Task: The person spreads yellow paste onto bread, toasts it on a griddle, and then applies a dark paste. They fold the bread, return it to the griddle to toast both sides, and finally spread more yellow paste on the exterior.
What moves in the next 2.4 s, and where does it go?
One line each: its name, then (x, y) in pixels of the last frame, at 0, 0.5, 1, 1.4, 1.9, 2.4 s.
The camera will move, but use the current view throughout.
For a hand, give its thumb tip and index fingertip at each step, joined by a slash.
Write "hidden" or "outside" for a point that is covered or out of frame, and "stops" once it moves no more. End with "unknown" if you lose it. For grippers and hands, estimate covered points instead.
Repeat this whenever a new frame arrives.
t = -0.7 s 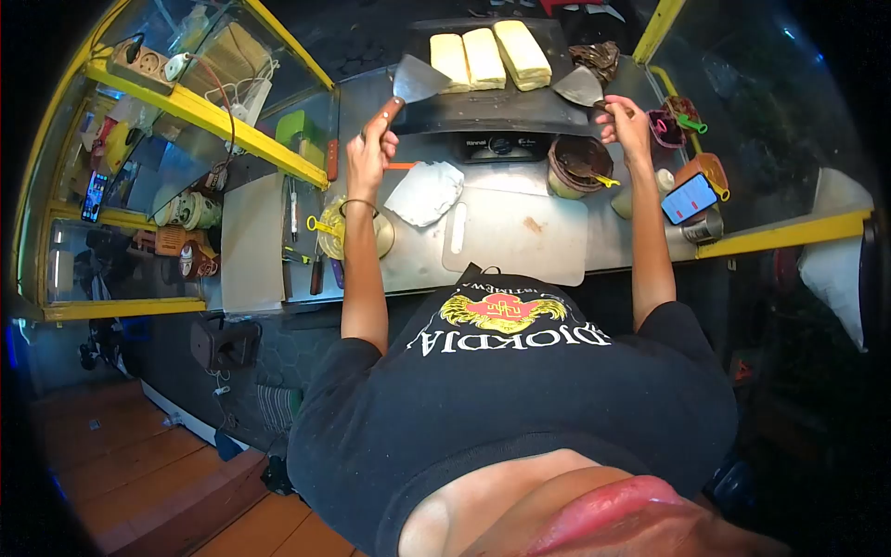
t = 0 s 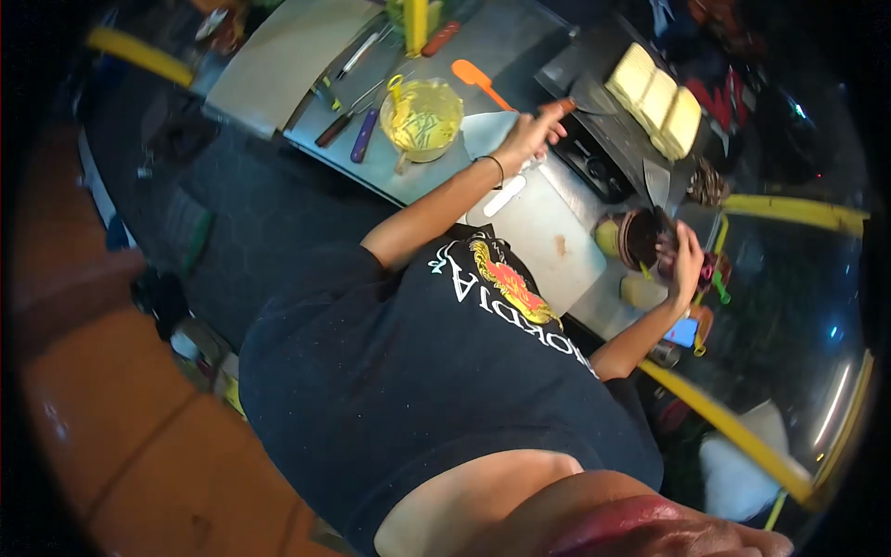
clear plastic jug of yellow paste: (422, 120) (422, 120) (428, 120) (446, 133) stops
yellow plastic spreading spoon: (398, 99) (398, 99) (431, 100) (458, 155) (469, 145) (461, 153)
left hand: (561, 107)/(563, 130) (424, 180)/(405, 187) (427, 158)/(394, 121) (429, 167)/(416, 122) (429, 168)/(411, 121) (425, 167)/(405, 124)
right hand: (682, 223)/(681, 220) (410, 87)/(396, 69) (446, 91)/(445, 87) (476, 159)/(479, 161) (485, 148)/(482, 138) (479, 158)/(475, 154)

